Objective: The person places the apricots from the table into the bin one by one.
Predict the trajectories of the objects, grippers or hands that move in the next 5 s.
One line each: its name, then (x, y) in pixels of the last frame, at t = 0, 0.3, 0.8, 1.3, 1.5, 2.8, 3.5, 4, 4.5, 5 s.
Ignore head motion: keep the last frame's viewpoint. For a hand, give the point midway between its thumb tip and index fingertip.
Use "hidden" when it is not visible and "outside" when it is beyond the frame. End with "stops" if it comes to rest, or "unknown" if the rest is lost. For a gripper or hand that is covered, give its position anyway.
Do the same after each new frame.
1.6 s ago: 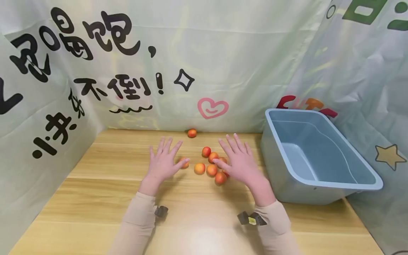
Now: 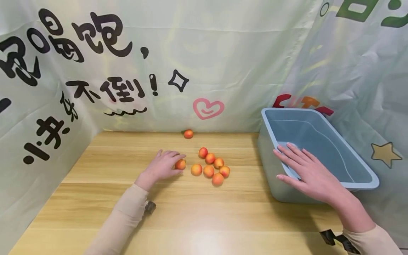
orange apricot: (180, 164) (183, 164) (183, 158) (204, 141) (215, 138) (265, 127) (280, 130) hidden hidden hidden
left hand: (188, 164) (188, 166) (187, 160) (208, 142) (219, 138) (274, 127) (289, 130) (287, 133) (278, 138) (261, 144)

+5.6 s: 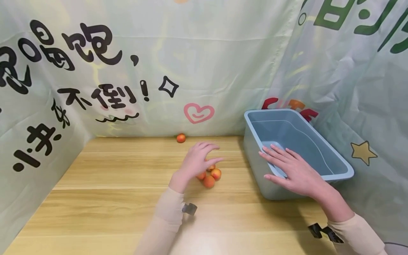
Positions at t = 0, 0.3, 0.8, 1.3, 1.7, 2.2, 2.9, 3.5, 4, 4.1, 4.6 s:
yellow-orange apricot: (187, 173) (187, 173) (187, 173) (188, 172) (188, 170) (190, 165) (201, 156) (216, 156) (228, 149) (231, 147) (243, 137)
left hand: (224, 155) (211, 158) (196, 163) (196, 172) (196, 172) (197, 166) (208, 157) (223, 157) (236, 150) (238, 147) (251, 137)

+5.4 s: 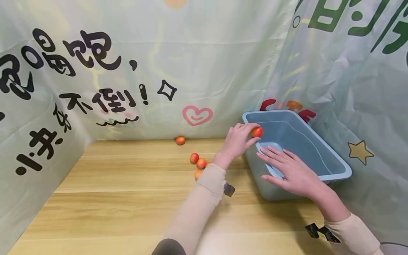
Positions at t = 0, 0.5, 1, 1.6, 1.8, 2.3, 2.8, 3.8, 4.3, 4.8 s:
yellow-orange apricot: (257, 132) (264, 142) (277, 146) stops
orange apricot: (198, 175) (198, 175) (198, 175) hidden hidden hidden (200, 177) (201, 171) (208, 166) (221, 158)
left hand: (263, 133) (265, 134) (256, 144) (238, 158) (232, 162) (216, 170) (206, 178) (205, 176) (214, 168) (227, 158)

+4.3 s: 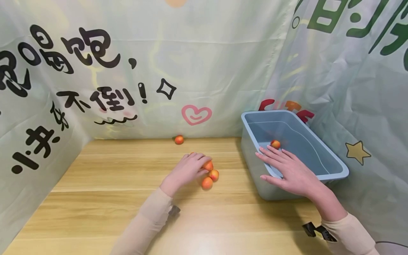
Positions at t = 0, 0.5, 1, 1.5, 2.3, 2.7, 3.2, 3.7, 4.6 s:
orange apricot: (207, 165) (220, 157) (234, 146) (244, 135) (259, 132) (274, 142) stops
left hand: (213, 167) (226, 158) (240, 147) (251, 135) (265, 133) (264, 134) (259, 139) (246, 146) (226, 165)

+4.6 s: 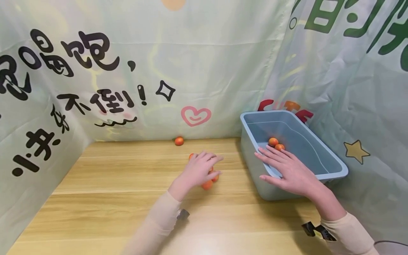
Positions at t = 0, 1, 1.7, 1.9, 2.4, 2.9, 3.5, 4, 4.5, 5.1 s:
deep orange apricot: (207, 185) (208, 185) (208, 186) (209, 185) (218, 179) (224, 168) (233, 151) (238, 138) (245, 131) (252, 131)
left hand: (225, 166) (214, 185) (214, 186) (215, 185) (225, 181) (232, 169) (241, 151) (245, 138) (252, 131) (259, 131)

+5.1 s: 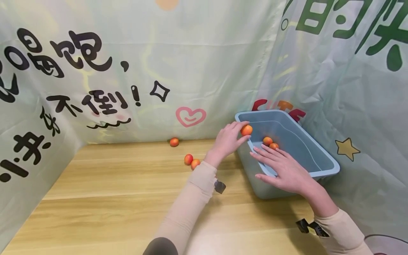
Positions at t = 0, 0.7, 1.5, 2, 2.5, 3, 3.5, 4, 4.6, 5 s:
deep orange apricot: (247, 130) (249, 131) (254, 139) (258, 144) stops
left hand: (253, 130) (255, 130) (251, 135) (244, 146) (236, 158) (226, 168) (221, 174) (217, 178) (215, 180) (218, 179)

